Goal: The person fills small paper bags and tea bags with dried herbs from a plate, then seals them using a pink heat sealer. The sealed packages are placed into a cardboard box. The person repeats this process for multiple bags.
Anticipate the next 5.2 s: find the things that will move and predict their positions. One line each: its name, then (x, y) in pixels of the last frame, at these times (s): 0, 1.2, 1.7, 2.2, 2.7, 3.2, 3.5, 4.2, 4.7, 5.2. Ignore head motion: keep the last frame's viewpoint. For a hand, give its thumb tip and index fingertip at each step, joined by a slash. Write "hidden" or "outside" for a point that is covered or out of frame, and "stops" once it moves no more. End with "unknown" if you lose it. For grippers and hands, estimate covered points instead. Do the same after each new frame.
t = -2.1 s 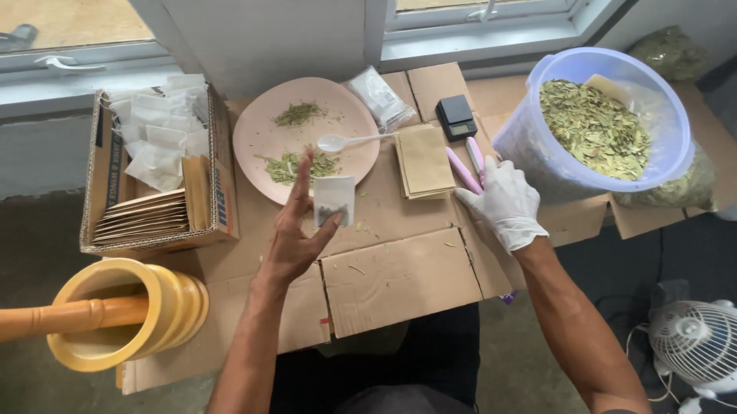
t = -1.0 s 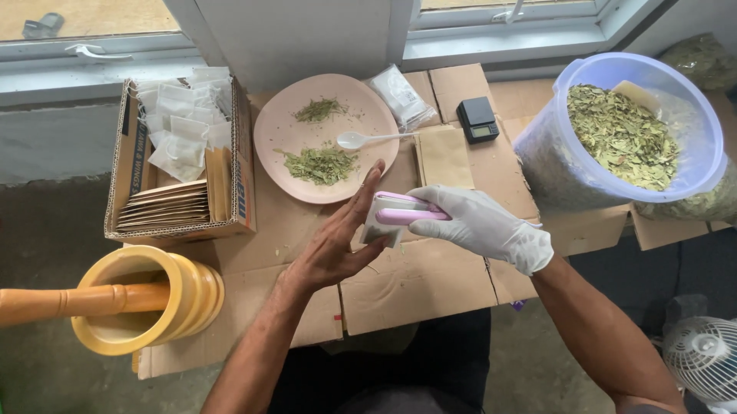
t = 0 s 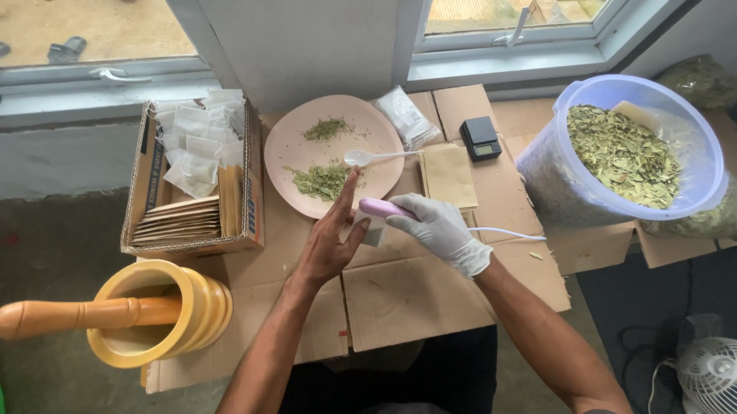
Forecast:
left hand: (367, 221)/(355, 172) (365, 231)/(348, 183) stops

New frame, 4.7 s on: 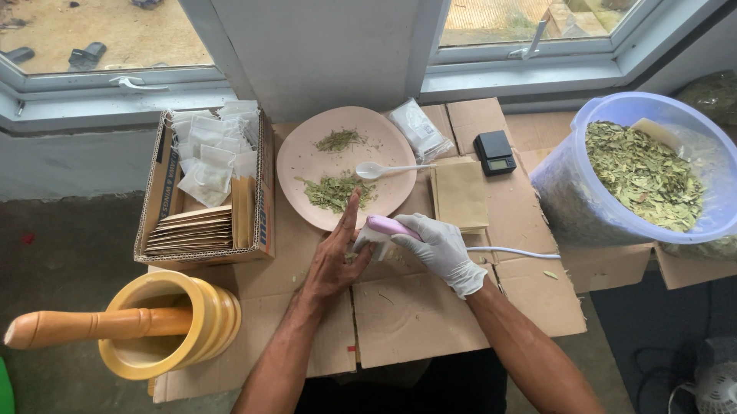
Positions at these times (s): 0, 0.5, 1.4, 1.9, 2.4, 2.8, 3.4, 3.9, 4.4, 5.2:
pink heat sealer: (401, 230) (400, 231) (400, 231) (400, 230) (401, 230) (402, 231) (401, 231) (401, 231) (419, 227) (542, 221)
left hand: (372, 245)/(358, 197) (372, 245)/(358, 195) (372, 244)/(357, 195) (373, 246)/(358, 197) (372, 246)/(358, 199) (371, 247)/(358, 198) (370, 248)/(357, 198) (372, 247)/(357, 199) (369, 245)/(352, 196) (365, 242)/(343, 193)
right hand: (393, 238)/(394, 220) (392, 238)/(394, 218) (392, 238)/(393, 220) (393, 237)/(394, 219) (391, 238)/(393, 221) (391, 238)/(392, 220) (391, 239)/(392, 219) (391, 241)/(390, 218) (401, 236)/(403, 200) (522, 228)/(553, 205)

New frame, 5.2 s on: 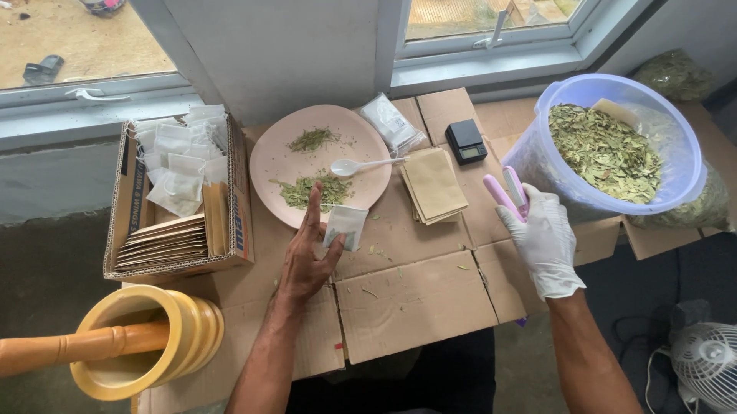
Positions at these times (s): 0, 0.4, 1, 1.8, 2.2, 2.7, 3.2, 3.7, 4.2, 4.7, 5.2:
pink heat sealer: (512, 202) (510, 211) stops
white herb-filled tea bag: (344, 228) (343, 227) (342, 227) (341, 226) (341, 226) (339, 225) (338, 225) (337, 225) (340, 226) (379, 227) (373, 232)
small brown paper bag: (435, 184) (435, 184) (435, 184) (435, 184) (435, 184) (435, 184) (436, 182) (440, 170) (445, 154) (363, 228) (361, 234)
left hand: (342, 237)/(315, 189) (340, 238)/(315, 191) (342, 236)/(314, 189) (339, 237)/(312, 190) (339, 236)/(312, 190) (337, 235)/(309, 189) (336, 235)/(309, 191) (335, 234)/(308, 190) (338, 236)/(307, 189) (376, 241)/(353, 179) (370, 245)/(355, 186)
right hand: (495, 211)/(523, 187) (492, 217)/(520, 198) (486, 218)/(520, 191) (503, 206)/(524, 188) (501, 186)/(505, 169) (447, 220)/(439, 188) (449, 214)/(446, 206) (459, 189)/(457, 182) (477, 151)/(470, 144) (386, 213)/(385, 198) (377, 218)/(376, 204)

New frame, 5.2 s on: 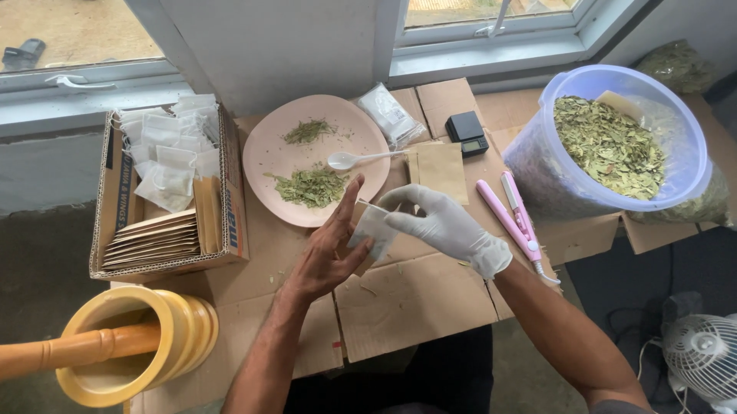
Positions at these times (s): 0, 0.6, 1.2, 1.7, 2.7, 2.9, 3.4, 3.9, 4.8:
white herb-filled tea bag: (374, 231) (424, 173) hidden hidden hidden hidden hidden hidden (409, 215)
small brown paper bag: (363, 233) (350, 234) (360, 231) (364, 231) (371, 235) (375, 237) (386, 241) (387, 246) (372, 233)
left hand: (371, 244)/(356, 183) (349, 234)/(290, 176) (367, 234)/(316, 167) (385, 241)/(384, 205) (376, 265)/(369, 187) (379, 267)/(378, 189) (397, 262)/(400, 194) (401, 264)/(411, 197) (392, 246)/(374, 181)
right hand: (379, 216)/(377, 201) (430, 171)/(426, 137) (382, 223)/(375, 217) (374, 227)/(379, 224) (382, 242)/(378, 234) (390, 243)/(380, 234) (402, 243)/(386, 230) (399, 250)/(379, 234) (419, 223)/(417, 206)

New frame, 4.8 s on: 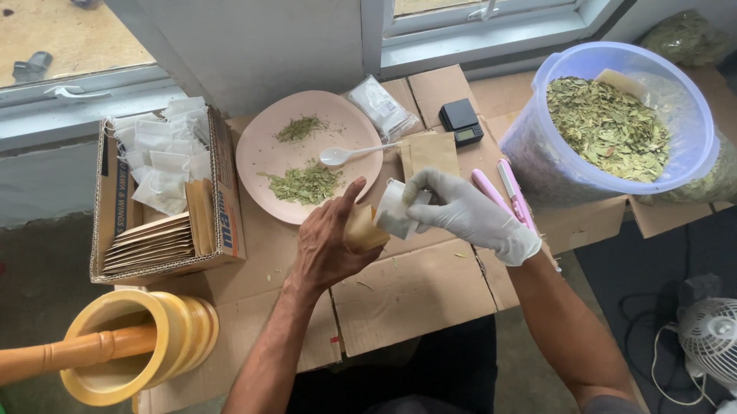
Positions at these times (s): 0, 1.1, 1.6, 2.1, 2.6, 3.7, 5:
white herb-filled tea bag: (397, 209) (387, 202) (383, 212) (377, 213) (370, 212) hidden hidden
small brown paper bag: (362, 229) (360, 228) (355, 226) (351, 225) (353, 226) (354, 225) (346, 217)
left hand: (382, 241)/(359, 177) (377, 238)/(354, 181) (376, 235)/(344, 180) (372, 233)/(341, 180) (372, 233)/(341, 181) (372, 229)/(349, 186) (375, 234)/(330, 186)
right hand: (408, 216)/(406, 199) (385, 209)/(390, 193) (374, 222)/(383, 207) (377, 224)/(395, 165) (376, 218)/(377, 204) (367, 214)/(360, 210) (354, 229)/(351, 218)

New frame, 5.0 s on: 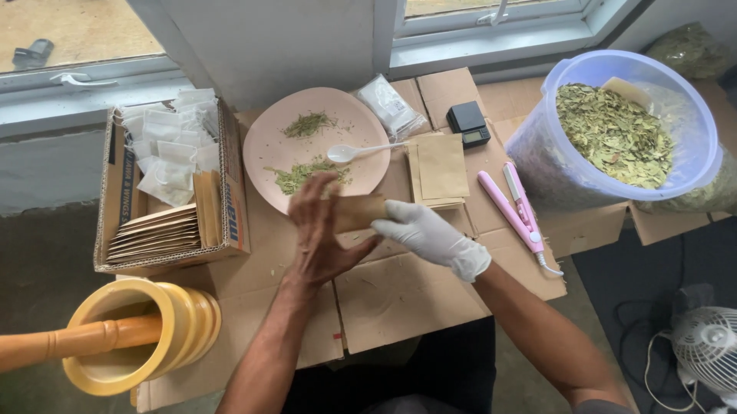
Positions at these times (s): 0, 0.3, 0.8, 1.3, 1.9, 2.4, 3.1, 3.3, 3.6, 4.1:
small brown paper bag: (355, 213) (365, 205) (358, 214) (361, 209) (361, 210) (360, 213) (364, 215) (368, 220) (364, 216) (353, 203)
left hand: (382, 232)/(341, 181) (324, 203)/(323, 177) (317, 197)/(340, 188) (325, 203)/(336, 176) (335, 205)/(349, 183) (357, 221)/(338, 174) (348, 217)/(358, 181) (355, 220)/(365, 192) (349, 216)/(360, 190) (337, 215)/(343, 188)
right hand: (363, 225)/(359, 214) (370, 220)/(362, 201) (359, 237)/(343, 212) (355, 231)/(339, 207) (375, 214)/(364, 201) (372, 222)/(358, 208) (370, 232)/(354, 215) (371, 235)/(357, 220) (373, 221)/(363, 208) (399, 202)/(404, 179)

